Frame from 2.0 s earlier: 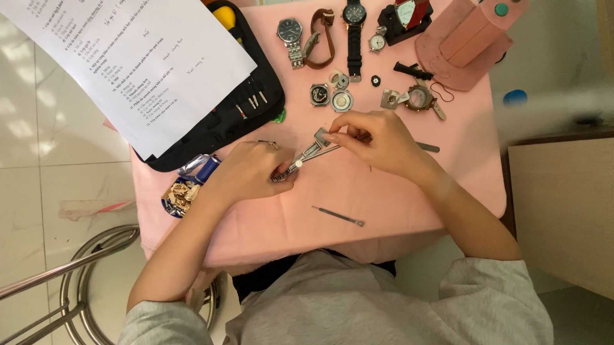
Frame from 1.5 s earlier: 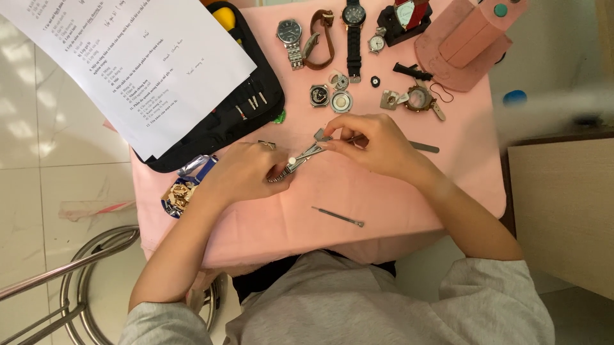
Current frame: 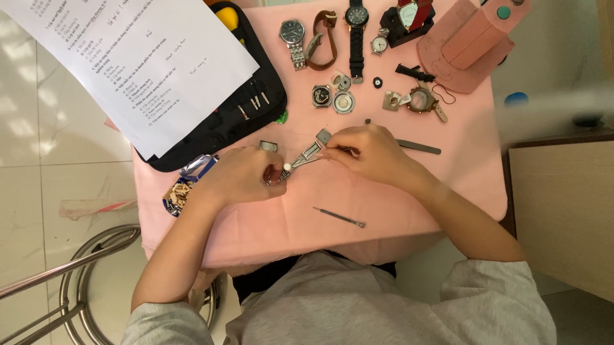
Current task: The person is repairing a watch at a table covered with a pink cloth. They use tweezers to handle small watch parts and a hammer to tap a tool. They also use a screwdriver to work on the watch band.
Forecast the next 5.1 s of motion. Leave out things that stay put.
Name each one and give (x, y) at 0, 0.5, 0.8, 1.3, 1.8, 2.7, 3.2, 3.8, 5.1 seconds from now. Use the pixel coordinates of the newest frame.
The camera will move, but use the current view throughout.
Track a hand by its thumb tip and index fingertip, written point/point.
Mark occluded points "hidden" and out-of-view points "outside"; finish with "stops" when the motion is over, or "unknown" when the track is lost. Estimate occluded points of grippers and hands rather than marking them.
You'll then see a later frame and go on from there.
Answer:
silver metal watch band: (296, 163) (296, 164) (297, 163) (295, 165) (292, 167) (294, 168) (299, 174) (309, 176) (307, 177)
small watchmaker's hammer: (308, 161) (309, 158) (310, 157) (315, 156) (315, 158) (316, 187) (317, 195) stops
left hand: (290, 189)/(270, 187) (287, 189)/(269, 187) (288, 190)/(269, 187) (288, 190)/(269, 188) (284, 189)/(276, 170) (281, 189)/(277, 173) (281, 189)/(275, 175) (297, 187)/(293, 174) (296, 191)/(302, 187)
right hand: (326, 151)/(332, 154) (329, 149)/(333, 151) (327, 147)/(334, 149) (333, 148)/(339, 149) (333, 149)/(337, 149) (328, 188)/(335, 177) (310, 175)/(307, 152) (306, 186)/(311, 176) (322, 172)/(321, 180)

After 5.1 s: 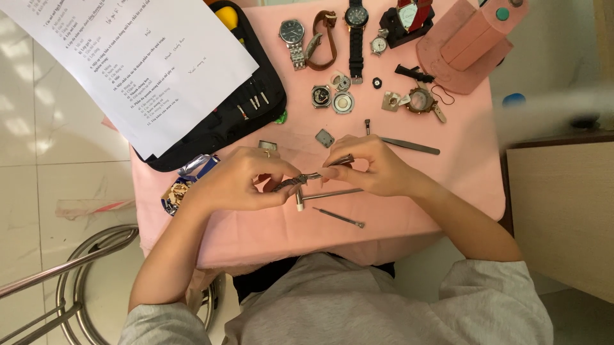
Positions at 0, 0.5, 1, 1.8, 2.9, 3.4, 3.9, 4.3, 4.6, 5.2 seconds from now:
silver metal watch band: (307, 177) (306, 178) (308, 173) (305, 173) (305, 155) (303, 158) (300, 165) (298, 177) (303, 196) (308, 205)
left hand: (296, 192)/(302, 188) (298, 186)/(304, 180) (289, 160)/(297, 155) (280, 161)/(288, 158) (262, 138)/(267, 135) (258, 139)/(260, 144) (281, 150)/(281, 143) (294, 163)/(293, 159) (305, 188)/(304, 184) (311, 201)/(309, 196)
right hand: (322, 173)/(322, 181) (322, 171)/(320, 182) (319, 177)/(314, 172) (325, 171)/(310, 161) (322, 175)/(332, 180) (318, 174)/(327, 175) (315, 174)/(329, 174) (312, 183)/(321, 179) (316, 179)/(318, 179) (316, 177)/(321, 178)

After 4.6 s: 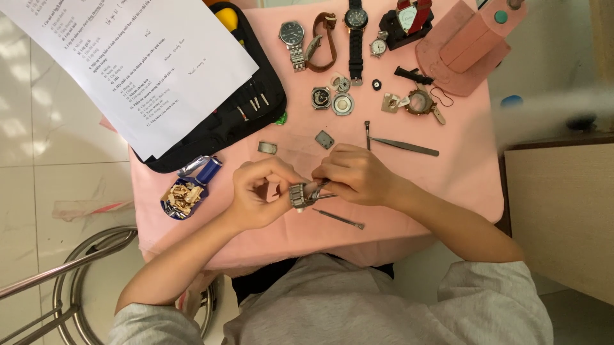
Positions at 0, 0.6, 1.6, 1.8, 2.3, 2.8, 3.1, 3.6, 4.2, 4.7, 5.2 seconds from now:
silver metal watch band: (302, 196) (307, 206) (284, 183) (278, 167) (287, 162) (303, 151) (305, 166) (306, 176) stops
silver precision screwdriver: (339, 218) (339, 218) (339, 218) (339, 218) (330, 219) (334, 188) (347, 187) (364, 194) (360, 205) (355, 200) (353, 196)
left hand: (305, 189)/(303, 185) (310, 202)/(309, 197) (297, 175)/(290, 174) (283, 161)/(284, 155) (280, 145)/(299, 145) (301, 165)/(303, 134) (300, 167)/(307, 155) (302, 179)/(305, 164) (307, 182)/(309, 166) (306, 180)/(308, 165) (302, 177)/(307, 162)
right hand: (315, 180)/(318, 180) (316, 178)/(320, 179) (314, 219)/(319, 195) (325, 233)/(323, 209) (334, 228)/(329, 223) (315, 194)/(308, 190) (327, 190)/(329, 192) (343, 198)/(342, 185) (349, 213)/(337, 207) (346, 204)/(334, 200) (341, 196)/(331, 196)

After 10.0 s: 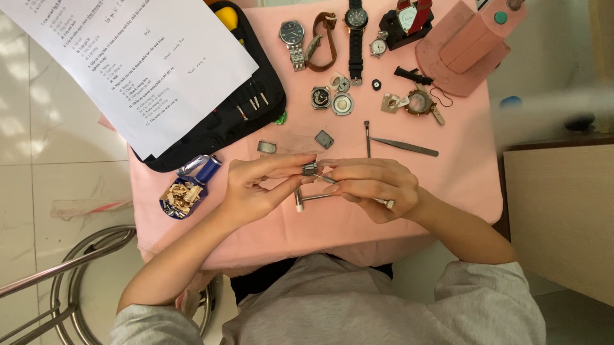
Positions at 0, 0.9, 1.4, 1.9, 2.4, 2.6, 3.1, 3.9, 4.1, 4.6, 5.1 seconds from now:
left hand: (303, 174)/(310, 153) (306, 176)/(312, 154) (306, 177)/(312, 155) (305, 175)/(311, 153) (307, 174)/(312, 154) (308, 177)/(312, 155) (307, 175)/(312, 154) (307, 182)/(309, 160) (307, 183)/(309, 161) (307, 181)/(311, 148) (304, 180)/(305, 142)
right hand: (347, 194)/(332, 190) (342, 195)/(329, 191) (347, 196)/(331, 191) (342, 194)/(328, 190) (336, 194)/(324, 192) (343, 196)/(329, 192) (344, 195)/(328, 190) (350, 190)/(338, 187) (342, 189)/(335, 188) (349, 181)/(340, 184) (348, 184)/(337, 182)

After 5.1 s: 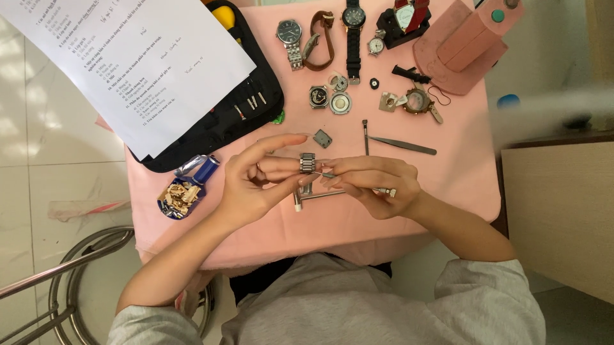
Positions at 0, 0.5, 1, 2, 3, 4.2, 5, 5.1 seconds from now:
left hand: (303, 179)/(303, 141) (306, 181)/(300, 139) (306, 181)/(301, 142) (306, 181)/(300, 141) (306, 181)/(301, 144) (307, 181)/(303, 142) (306, 176)/(293, 123) (306, 177)/(293, 125)
right hand: (346, 183)/(336, 181) (344, 186)/(334, 182) (343, 187)/(331, 183) (344, 189)/(332, 185) (338, 188)/(328, 186) (332, 190)/(326, 186) (352, 186)/(338, 181) (351, 186)/(338, 181)

